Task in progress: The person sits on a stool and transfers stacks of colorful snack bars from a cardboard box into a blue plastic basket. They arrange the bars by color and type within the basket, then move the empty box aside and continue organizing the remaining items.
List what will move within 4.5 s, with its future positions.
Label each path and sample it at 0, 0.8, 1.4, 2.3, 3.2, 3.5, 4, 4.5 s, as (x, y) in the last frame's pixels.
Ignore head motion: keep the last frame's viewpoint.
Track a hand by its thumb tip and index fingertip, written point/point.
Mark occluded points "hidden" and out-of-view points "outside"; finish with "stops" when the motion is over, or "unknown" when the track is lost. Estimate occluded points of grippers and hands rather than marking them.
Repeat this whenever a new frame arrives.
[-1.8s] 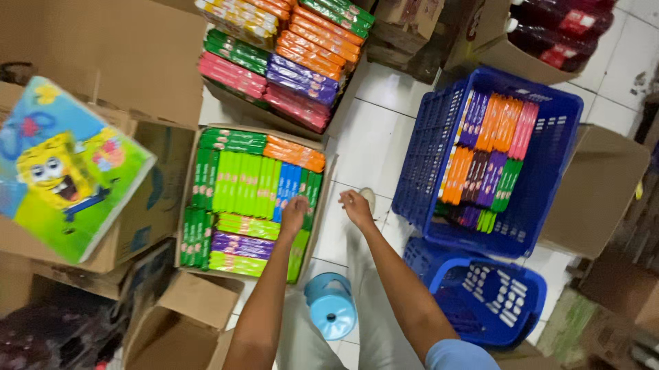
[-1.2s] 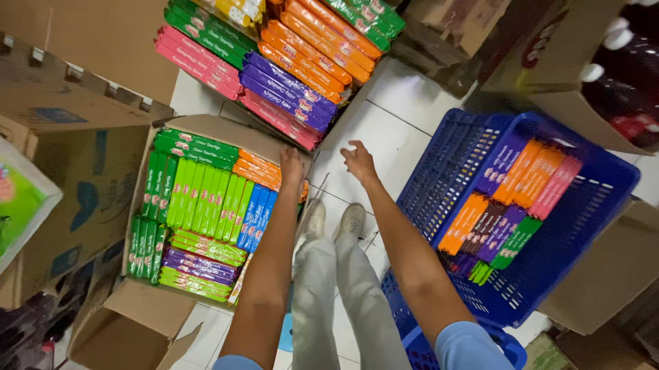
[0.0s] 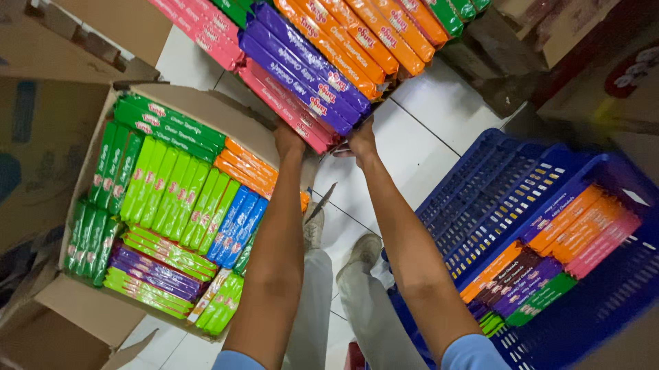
cardboard box of stacked wafer packs: (314, 51) (330, 87) (369, 121) (410, 153) (383, 172) stops
light blue plastic stool: (266, 344) (266, 344) (266, 344) (266, 344) (266, 344) (266, 344) (266, 344) (280, 349)
left hand: (303, 124)/(287, 126) (354, 170)/(337, 150) (388, 207)/(372, 187) (400, 235)/(385, 216) (399, 250)/(388, 237) (351, 285)/(345, 278) (304, 356)/(304, 342) (289, 339)/(290, 335)
right hand: (344, 132)/(364, 118) (401, 165)/(405, 142) (430, 200)/(434, 182) (418, 233)/(427, 228) (434, 257)/(429, 249) (378, 295)/(374, 287) (306, 342)/(305, 333) (290, 325)/(290, 317)

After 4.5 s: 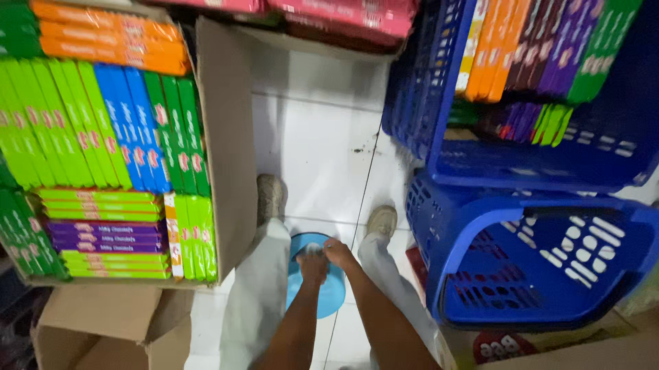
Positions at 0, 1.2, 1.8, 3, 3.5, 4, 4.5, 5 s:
light blue plastic stool: (317, 277) (394, 214) stops
stack of purple wafer packs: outside outside outside outside outside (545, 82) (463, 133) (450, 130)
left hand: (325, 266)/(326, 263) (365, 138)/(352, 139) (380, 101)/(380, 98) (336, 72)/(338, 34) (330, 63)/(331, 23) (417, 69)/(421, 46) (460, 98)/(459, 82) (461, 99)/(454, 84)
right hand: (318, 250)/(317, 245) (353, 105)/(346, 110) (374, 47)/(370, 57) (378, 5)/outside (383, 20)/outside (540, 140)/(597, 81) (484, 165)/(488, 129) (469, 139)/(469, 134)

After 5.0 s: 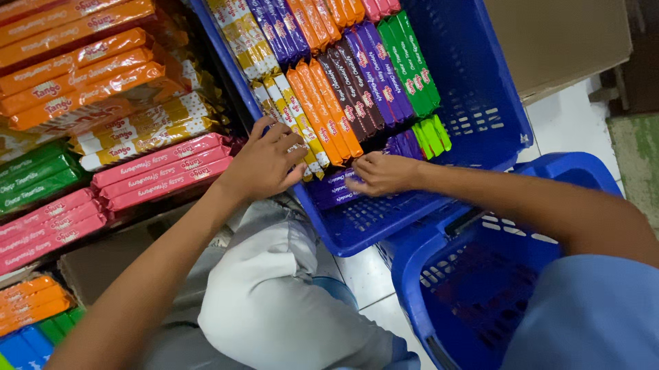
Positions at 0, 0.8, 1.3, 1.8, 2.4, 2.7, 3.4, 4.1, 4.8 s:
right hand: (360, 186)/(356, 182) (369, 192)/(361, 184) (369, 188)/(372, 183) (364, 192)/(359, 184) (350, 191)/(331, 180) (348, 190)/(329, 175) (383, 206)/(352, 176) (363, 198)/(336, 179) (366, 172)/(372, 169)

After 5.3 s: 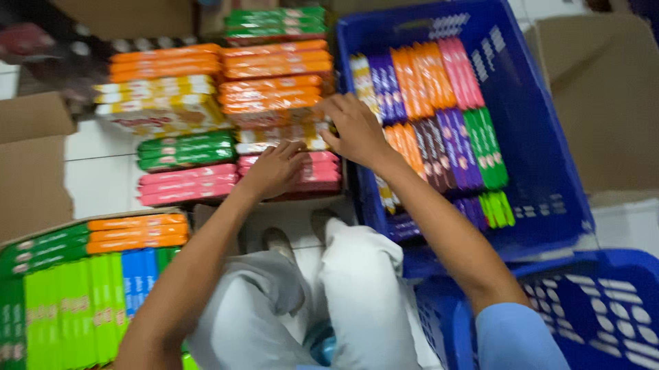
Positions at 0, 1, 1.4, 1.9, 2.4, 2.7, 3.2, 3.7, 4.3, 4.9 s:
stack of orange wafer packs: (273, 100) (388, 157) (427, 226) (411, 224) stops
stack of orange wafer packs: (278, 60) (278, 60) (278, 60) (278, 60) (278, 60) (278, 60) (278, 60) (270, 61) (298, 74) (385, 83)
left hand: (301, 180)/(308, 160) (309, 178)/(314, 165) (377, 221)/(391, 203) (376, 228)/(384, 211) (375, 228)/(383, 212) (369, 225)/(381, 212) (311, 175)/(319, 157) (294, 161)/(290, 137) (294, 161)/(288, 137) (357, 165)/(358, 139)
right hand: (320, 136)/(318, 118) (413, 190)/(403, 141) (455, 247)/(441, 208) (422, 237)/(407, 214) (426, 239)/(422, 215) (449, 192)/(448, 190) (338, 139)/(339, 127) (291, 90)/(279, 42) (314, 108)/(325, 63) (371, 97)/(401, 80)

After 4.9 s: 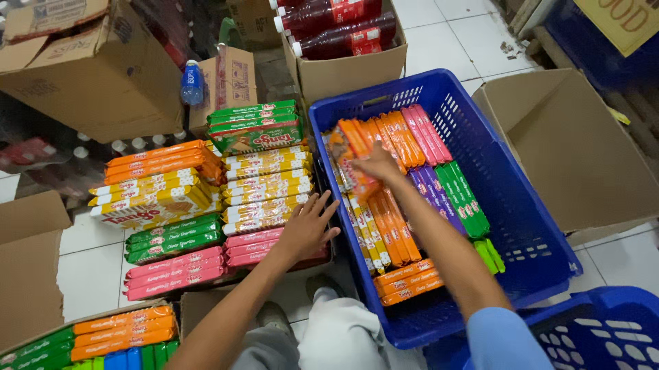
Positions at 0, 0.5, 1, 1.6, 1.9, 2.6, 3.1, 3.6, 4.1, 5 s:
stack of orange wafer packs: (355, 156) (337, 147) (335, 147) (341, 149) stops
stack of green wafer packs: (254, 126) (254, 126) (254, 126) (250, 128) (249, 127) (363, 128) (360, 139) (362, 139) (370, 146) (370, 146)
left hand: (339, 234)/(338, 208) (338, 234)/(339, 210) (328, 232)/(334, 213) (282, 215)/(275, 198) (283, 215)/(274, 197) (332, 224)/(337, 199) (340, 231)/(346, 212) (331, 239)/(339, 218) (324, 354)/(322, 350) (345, 356)/(335, 349)
right hand: (344, 170)/(370, 151) (344, 176)/(358, 158) (335, 158)/(350, 133) (273, 141)/(262, 101) (270, 145)/(262, 105) (363, 147)/(382, 123) (352, 157)/(370, 141) (361, 161)/(377, 142) (335, 262)/(332, 234) (362, 260)/(337, 250)

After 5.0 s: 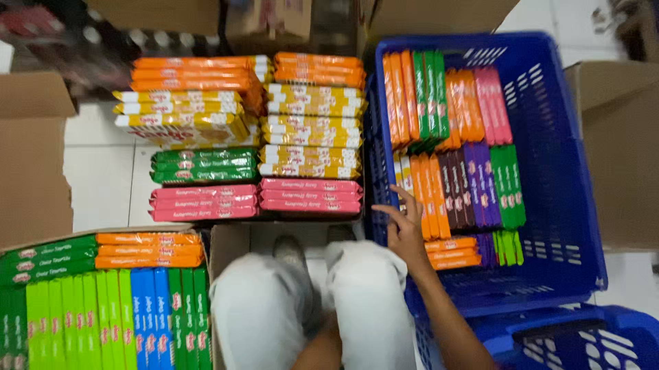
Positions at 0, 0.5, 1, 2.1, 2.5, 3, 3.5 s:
stack of yellow-white wafer packs: (180, 118) (180, 118) (180, 118) (180, 132) (237, 129) (495, 155) (468, 105)
left hand: (340, 299)/(331, 291) (339, 303)/(326, 304) (334, 241)/(325, 234) (249, 194)/(228, 173) (269, 196)/(256, 185) (397, 207)/(401, 181) (401, 218)/(401, 177)
right hand: (395, 229)/(373, 214) (393, 227)/(378, 220) (391, 225)/(384, 216) (218, 161)/(196, 124) (271, 160)/(267, 113) (498, 171)/(517, 151) (457, 135)/(478, 118)

